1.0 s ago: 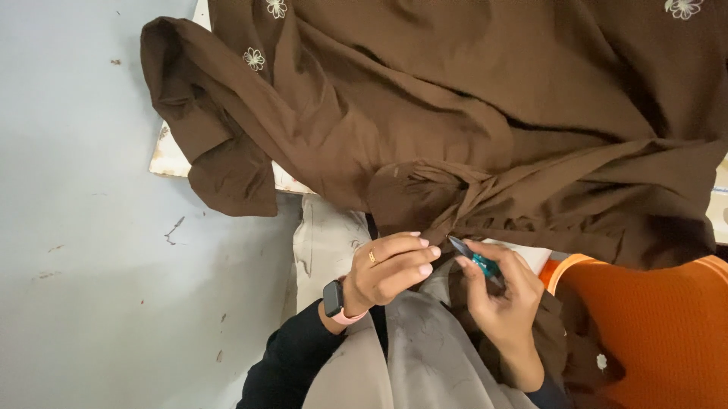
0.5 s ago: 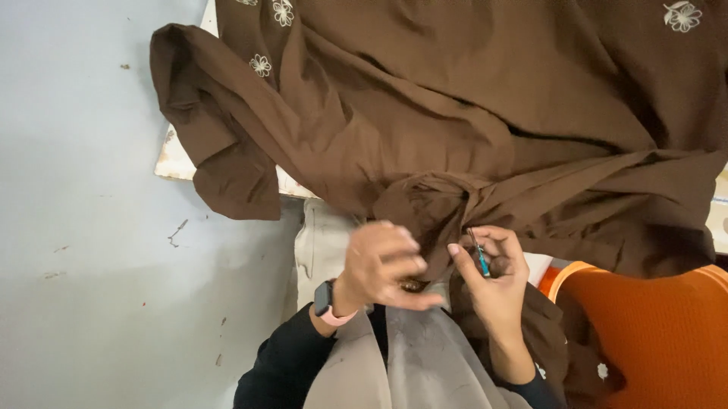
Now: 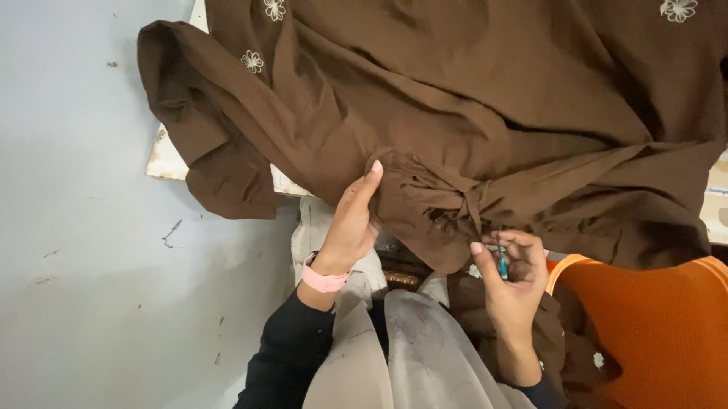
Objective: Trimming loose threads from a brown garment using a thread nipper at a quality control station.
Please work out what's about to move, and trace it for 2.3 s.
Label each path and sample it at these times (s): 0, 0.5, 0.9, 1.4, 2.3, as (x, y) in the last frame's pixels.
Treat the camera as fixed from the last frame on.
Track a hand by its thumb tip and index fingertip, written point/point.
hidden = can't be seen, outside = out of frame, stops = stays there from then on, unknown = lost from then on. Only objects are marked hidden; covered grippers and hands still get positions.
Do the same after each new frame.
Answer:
teal thread nipper: (502, 259) (474, 262) (470, 257) (479, 255) (442, 270)
left hand: (375, 166)/(405, 161) (405, 213)/(419, 194) (410, 221)/(422, 198) (397, 207)/(396, 193) (405, 205)/(410, 207)
right hand: (478, 246)/(498, 241) (460, 257)/(477, 247) (462, 250)/(469, 248) (461, 252)/(474, 241) (421, 276)/(436, 257)

